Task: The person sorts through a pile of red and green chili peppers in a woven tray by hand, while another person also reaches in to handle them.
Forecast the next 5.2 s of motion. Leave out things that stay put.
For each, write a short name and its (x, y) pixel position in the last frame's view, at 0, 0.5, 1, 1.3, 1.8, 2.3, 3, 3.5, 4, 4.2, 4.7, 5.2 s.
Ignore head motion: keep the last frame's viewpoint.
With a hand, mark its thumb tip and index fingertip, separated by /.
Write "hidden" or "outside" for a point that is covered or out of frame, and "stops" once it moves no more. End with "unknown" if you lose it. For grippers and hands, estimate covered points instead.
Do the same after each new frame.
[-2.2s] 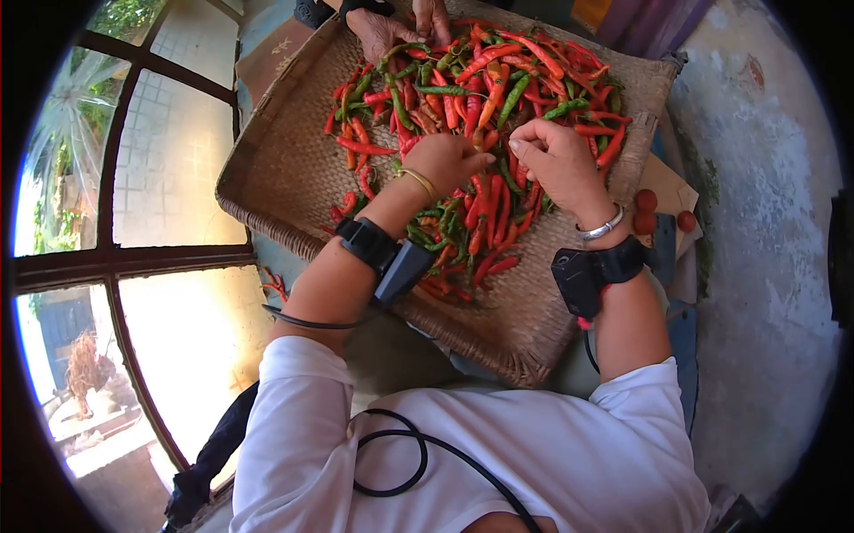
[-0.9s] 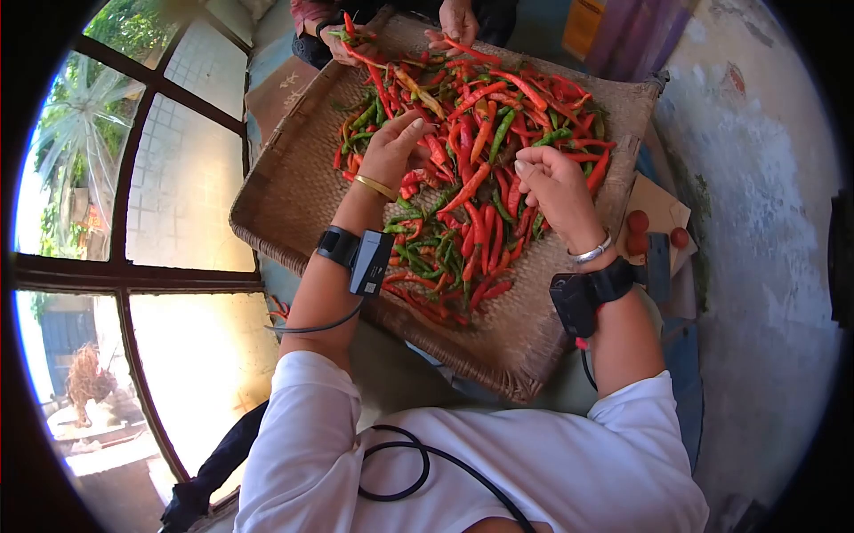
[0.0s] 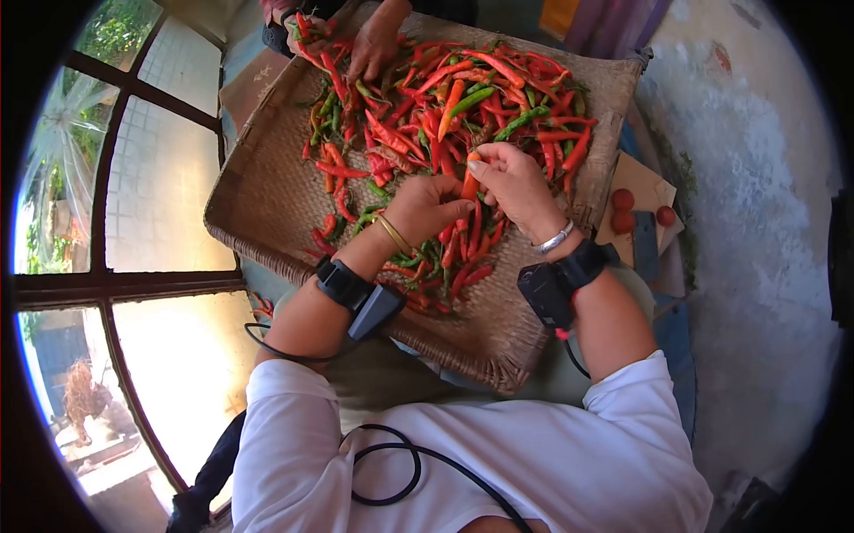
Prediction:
orange-red chili pepper: (471, 180) (397, 85) (385, 139) (385, 139) (385, 139) (385, 139) (385, 139) (385, 139) hidden hidden hidden hidden
red chili pepper: hidden hidden hidden (467, 174) (406, 94) hidden hidden hidden hidden hidden hidden hidden
plump red chili pepper: hidden hidden hidden hidden hidden hidden hidden (444, 176) (436, 150) hidden hidden hidden
red chili pepper: hidden hidden hidden hidden hidden hidden hidden hidden hidden hidden (440, 170) (447, 187)
left hand: (470, 206)/(463, 206) (413, 126)/(416, 116) (443, 211)/(452, 200) (458, 191)/(457, 186) (395, 120)/(405, 126) (456, 232)/(469, 208) (429, 205)/(441, 201) (431, 199)/(430, 187) (428, 191)/(423, 194) (396, 139)/(396, 139) (420, 197)/(412, 188) (441, 220)/(432, 219)
right hand: (473, 160)/(476, 163) (491, 130)/(484, 135) (473, 164)/(472, 158) (464, 173)/(466, 166) (508, 128)/(502, 123) (489, 148)/(481, 148) (482, 154)/(476, 155) (475, 163)/(473, 162) (465, 162)/(464, 162) (478, 153)/(472, 150) (468, 162)/(464, 163) (458, 166)/(456, 167)

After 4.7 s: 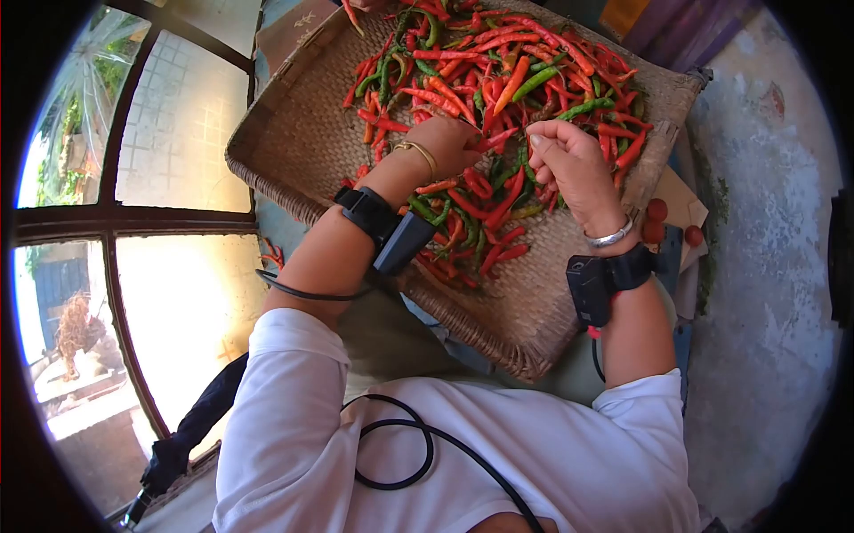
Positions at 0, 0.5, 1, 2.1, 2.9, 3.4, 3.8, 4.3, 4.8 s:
red chili pepper: (494, 140) (506, 158) hidden hidden hidden hidden hidden hidden hidden
red chili pepper: hidden hidden hidden hidden (498, 172) (527, 134) (538, 122) (472, 73) hidden
small orange chili pepper: hidden hidden hidden hidden hidden (488, 168) (447, 36) hidden hidden
left hand: (468, 164)/(460, 153) (494, 191)/(481, 188) (497, 221)/(481, 210) (457, 185)/(467, 169) (478, 175)/(483, 165) (486, 140)/(490, 137) (439, 55)/(424, 52) (487, 104)/(487, 105) (500, 115)/(494, 94)
right hand: (535, 137)/(528, 137) (524, 138)/(519, 140) (542, 127)/(533, 128) (527, 150)/(527, 143) (515, 174)/(520, 160) (530, 154)/(537, 153) (540, 133)/(535, 140) (524, 125)/(517, 128) (684, 112)/(692, 59)

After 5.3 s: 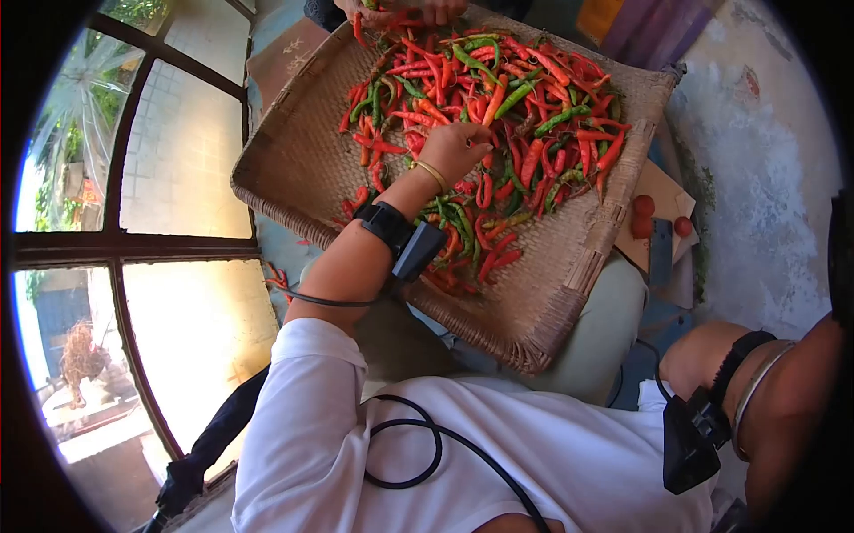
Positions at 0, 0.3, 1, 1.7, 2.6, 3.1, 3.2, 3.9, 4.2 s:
dark smartphone: (660, 249) (660, 249) (660, 249) (660, 249) (660, 249) (660, 249) (660, 249) (660, 235) (660, 232)
left hand: (487, 149)/(486, 137) (484, 149)/(485, 139) (493, 143)/(493, 137) (537, 168)/(530, 142) (546, 198)/(540, 201) (502, 122)/(491, 102) stops

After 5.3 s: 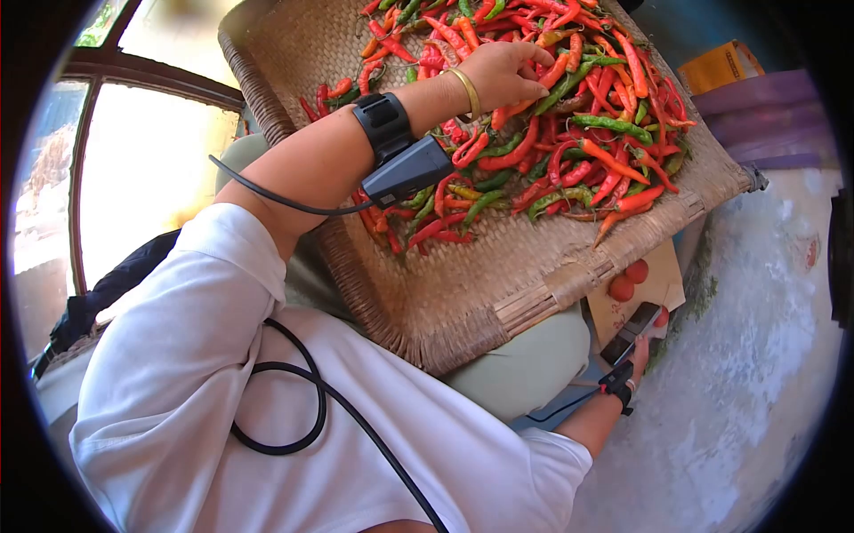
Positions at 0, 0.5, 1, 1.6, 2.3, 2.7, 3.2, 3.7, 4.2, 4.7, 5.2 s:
dark smartphone: (631, 333) (631, 334) (630, 306) (628, 311) (626, 317) stops
long orange chili pepper: (554, 73) (551, 73) (552, 72) (546, 65) (509, 89) hidden hidden hidden (510, 81) stops
left hand: (541, 95)/(544, 66) (541, 93)/(546, 63) (543, 97)/(545, 67) (541, 78)/(557, 63) (471, 113)/(462, 126) (471, 61)/(508, 39) (500, 23)/(506, 16) (492, 33)/(496, 45) (478, 50)/(486, 38) (469, 72)/(483, 60) (465, 132)/(453, 137)
right hand: (631, 332)/(638, 322) (631, 330)/(640, 320) (613, 311)/(635, 305) (686, 186)/(670, 151) (562, 83)/(543, 93) (594, 113)/(579, 102) (554, 122)/(547, 110) (472, 127)/(473, 121) (514, 137)/(511, 131) (504, 141)/(509, 132) (553, 111)/(542, 106)

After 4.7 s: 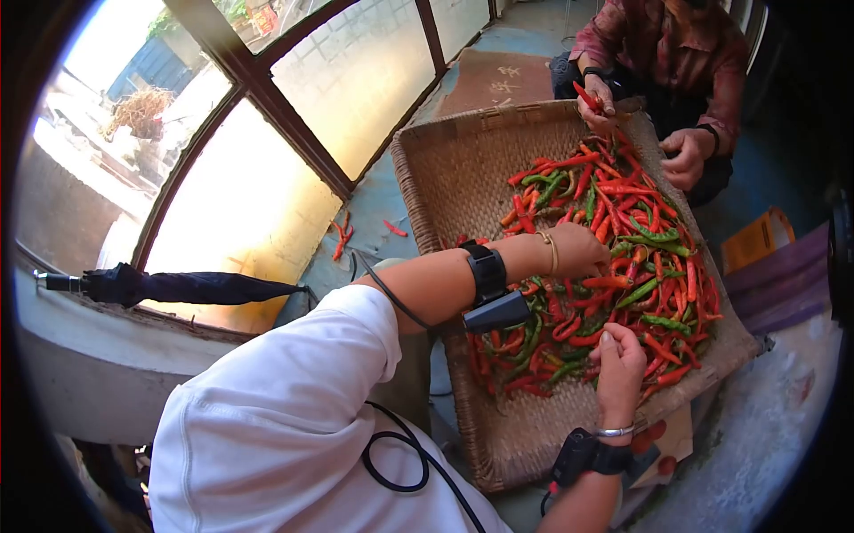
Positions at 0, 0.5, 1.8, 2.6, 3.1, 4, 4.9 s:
thick red chili pepper: hidden (606, 320) (612, 232) hidden hidden hidden hidden
left hand: (588, 275)/(598, 266) (581, 323)/(570, 324) (600, 249)/(595, 244) (629, 277)/(659, 266) (455, 220)/(532, 187) (617, 274)/(632, 221) (568, 324)/(574, 314)
right hand: (605, 335)/(606, 327) (640, 320)/(631, 314) (620, 319)/(615, 311) (615, 320)/(607, 319) (593, 311)/(589, 309) (605, 316)/(602, 312) (591, 309)/(590, 307)

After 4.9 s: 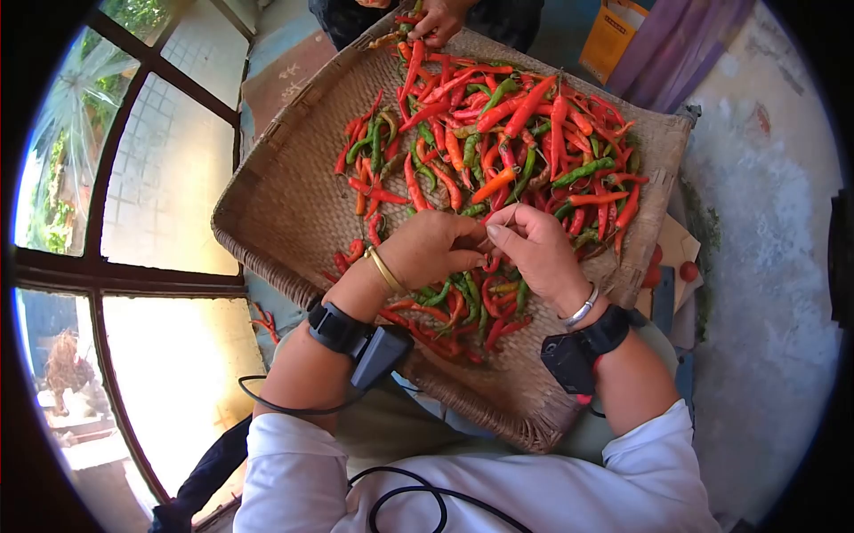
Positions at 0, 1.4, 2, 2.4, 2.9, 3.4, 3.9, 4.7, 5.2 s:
long orange chili pepper: (492, 185) (492, 185) (501, 179) (522, 209) (521, 234) hidden hidden hidden hidden
thin red chili pepper: (486, 227) (513, 243) hidden hidden hidden hidden hidden hidden hidden
left hand: (480, 261)/(478, 246) (509, 256)/(504, 244) (488, 194)/(486, 174) (499, 221)/(493, 212) (511, 270)/(509, 266) (496, 240)/(501, 226) (513, 266)/(522, 252) (506, 258)/(493, 247) (480, 244)/(475, 241)
right hand: (490, 229)/(488, 226) (520, 233)/(517, 227) (554, 201)/(541, 197) (530, 215)/(533, 193) (538, 213)/(537, 198) (555, 205)/(547, 191) (534, 212)/(522, 220) (556, 199)/(540, 214) (524, 225)/(520, 216)

